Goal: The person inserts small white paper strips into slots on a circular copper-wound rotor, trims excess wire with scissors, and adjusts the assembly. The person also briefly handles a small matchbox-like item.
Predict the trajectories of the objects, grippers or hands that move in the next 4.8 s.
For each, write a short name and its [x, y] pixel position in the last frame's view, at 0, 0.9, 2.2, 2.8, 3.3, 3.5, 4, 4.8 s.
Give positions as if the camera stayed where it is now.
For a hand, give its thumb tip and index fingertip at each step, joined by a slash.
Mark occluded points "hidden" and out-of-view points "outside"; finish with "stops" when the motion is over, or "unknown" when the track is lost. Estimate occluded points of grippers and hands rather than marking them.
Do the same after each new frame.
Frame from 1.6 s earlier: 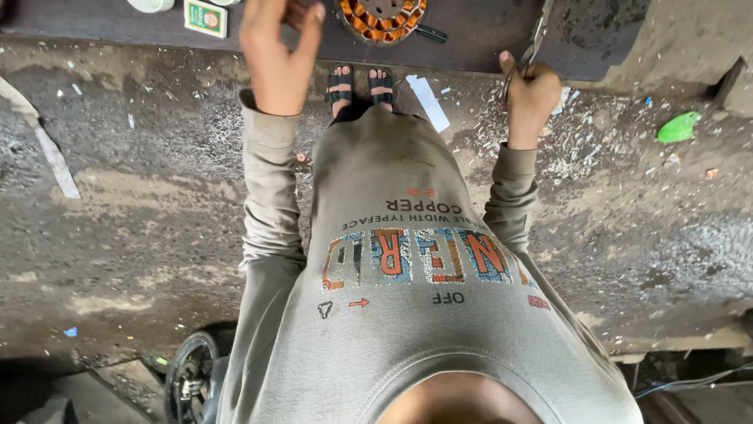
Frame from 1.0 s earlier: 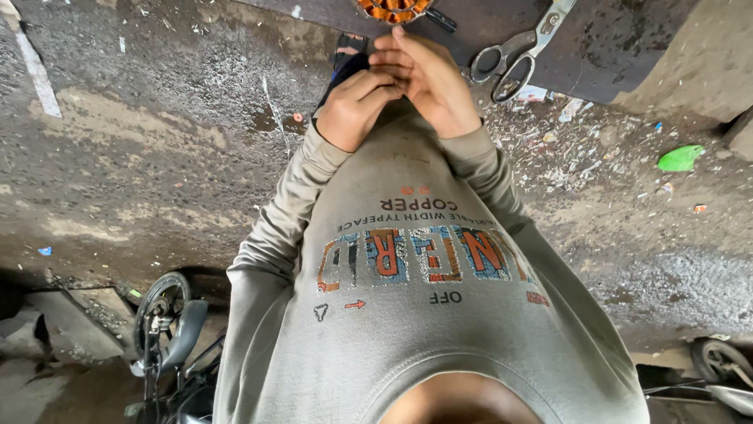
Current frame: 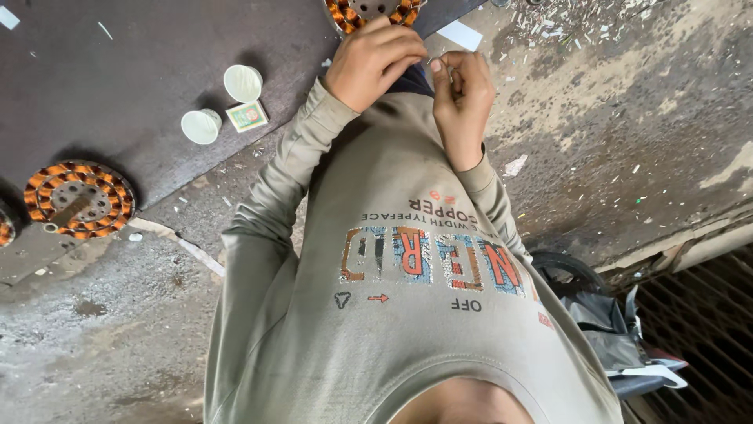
left hand: [414, 59]/[419, 50] [411, 38]/[409, 28] [407, 39]/[410, 28] [405, 43]/[408, 32] [399, 48]/[401, 35] [400, 48]/[402, 36] [402, 47]/[404, 31] [416, 47]/[419, 37]
right hand: [436, 62]/[444, 67] [423, 40]/[429, 36] [413, 61]/[419, 55] [420, 51]/[426, 51] [419, 57]/[427, 57] [417, 60]/[425, 62] [417, 57]/[426, 56] [428, 56]/[437, 40]

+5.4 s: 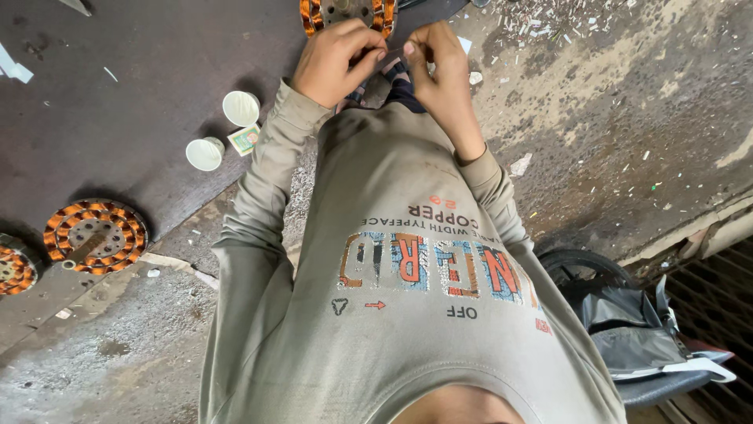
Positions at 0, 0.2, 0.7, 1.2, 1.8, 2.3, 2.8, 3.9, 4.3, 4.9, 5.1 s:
large metal scissors: outside outside outside outside outside [475, 4] [480, 90] [422, 89] [428, 76] [459, 45] outside
left hand: [382, 54]/[377, 47] [382, 55]/[376, 49] [383, 53]/[378, 47] [388, 53]/[384, 47] [392, 44]/[390, 38] [387, 39]/[384, 33] [395, 27]/[391, 20] [385, 24]/[387, 13] [388, 14]/[385, 9] [395, 16]/[393, 6] [409, 26]/[404, 19]
right hand: [404, 50]/[411, 51] [393, 60]/[398, 60] [393, 59]/[398, 57] [397, 56]/[403, 59] outside [476, 10]/outside [441, 148]/[450, 150] [416, 138]/[444, 145] [419, 128]/[449, 122] [437, 94]/[467, 107] [473, 5]/[498, 38]

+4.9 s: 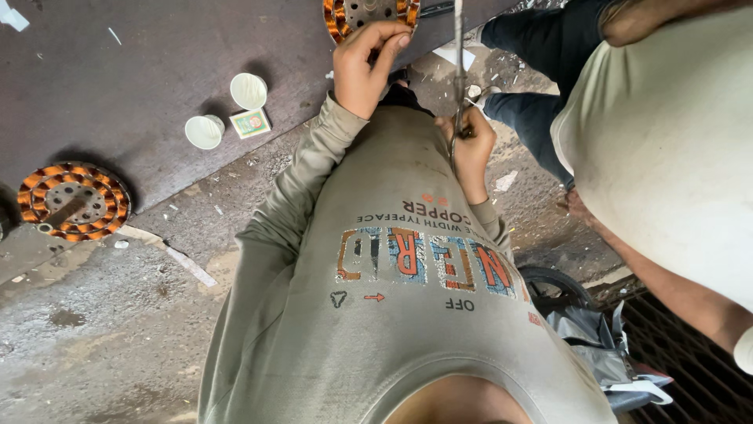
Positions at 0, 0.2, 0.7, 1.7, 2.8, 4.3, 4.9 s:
large metal scissors: [458, 68] [498, 33] [510, 25] outside stops
small green and white matchbox: [249, 122] [249, 122] [267, 98] [361, 111] [388, 60] [340, 92] [263, 118]
left hand: [403, 37]/[402, 29] [415, 47]/[411, 40] [301, 101]/[283, 86] [380, 131]/[355, 102] [381, 59]/[380, 46] [378, 96]/[333, 66] [288, 111]/[285, 87]
right hand: [435, 117]/[461, 133] [475, 42]/[495, 75] [504, 35]/[527, 41] [389, 108]/[382, 90] [413, 77]/[415, 66] [404, 80]/[382, 72] [333, 131]/[324, 124]

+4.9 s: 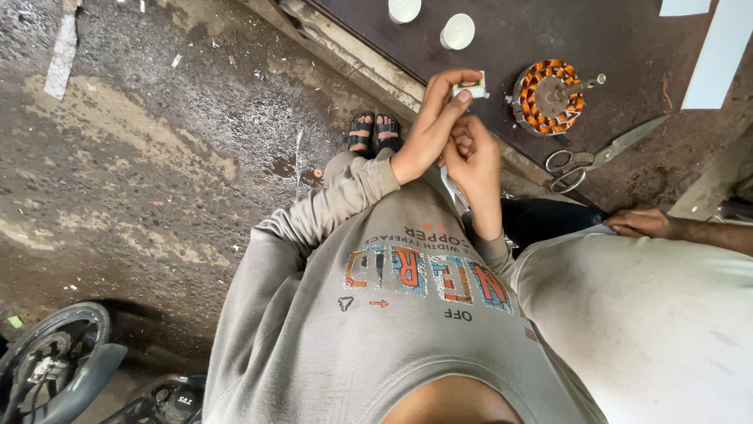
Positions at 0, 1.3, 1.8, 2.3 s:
small green and white matchbox: [469, 87] [332, 109] [284, 167] [187, 190]
copper-wound rotor with shaft: [548, 97] [600, 87] [573, 79] [326, 98]
left hand: [460, 96]/[472, 79] [329, 122]/[324, 112] [298, 169]/[282, 166] [194, 197]/[183, 191]
right hand: [448, 137]/[449, 127] [748, 23]/[727, 32] [737, 64]/[695, 101] [382, 33]/[354, 61]

